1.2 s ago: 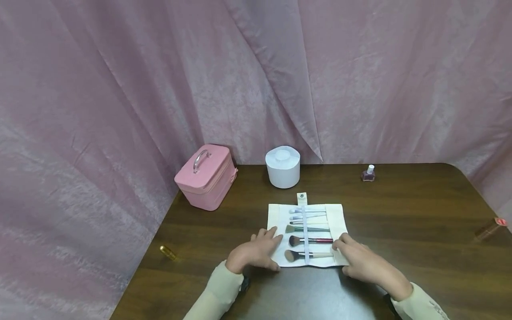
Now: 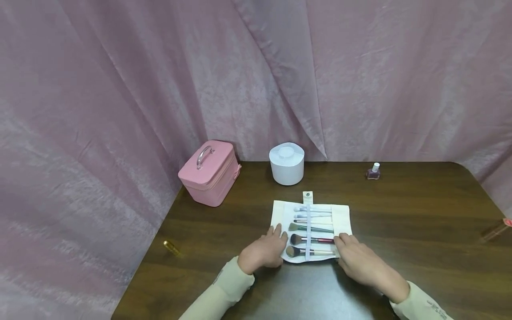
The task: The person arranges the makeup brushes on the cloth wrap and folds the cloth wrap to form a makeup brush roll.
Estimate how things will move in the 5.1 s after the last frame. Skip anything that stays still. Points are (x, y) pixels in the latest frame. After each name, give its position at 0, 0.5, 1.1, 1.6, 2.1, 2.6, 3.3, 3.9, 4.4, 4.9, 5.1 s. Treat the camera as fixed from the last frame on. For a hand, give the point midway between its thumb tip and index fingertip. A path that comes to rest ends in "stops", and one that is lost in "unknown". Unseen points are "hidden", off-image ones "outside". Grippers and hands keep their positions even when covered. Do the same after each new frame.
white cloth makeup brush wrap: (310, 231) (311, 228) (312, 223) (311, 222) (311, 221) (311, 219) (311, 220) (310, 220) (309, 217) stops
left hand: (281, 246) (284, 244) (279, 232) (282, 224) (283, 219) (281, 219) (298, 229) (296, 230) (294, 223) (296, 214) (296, 212)
right hand: (333, 249) (333, 247) (335, 235) (333, 226) (333, 221) (334, 218) (333, 217) (319, 228) (320, 222) (318, 216) (318, 214)

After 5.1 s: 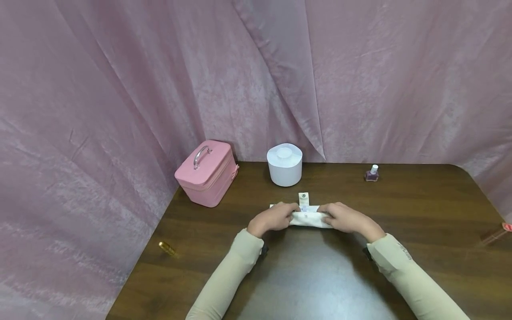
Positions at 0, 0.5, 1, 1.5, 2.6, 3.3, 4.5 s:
left hand: (294, 214) (292, 211) (292, 209) (301, 221) (302, 233) stops
right hand: (316, 217) (317, 216) (315, 210) (317, 212) (313, 210) (306, 204) (305, 212)

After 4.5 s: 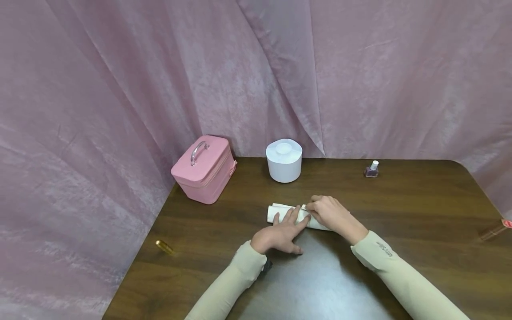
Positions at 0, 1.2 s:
right hand: (305, 210) (317, 215)

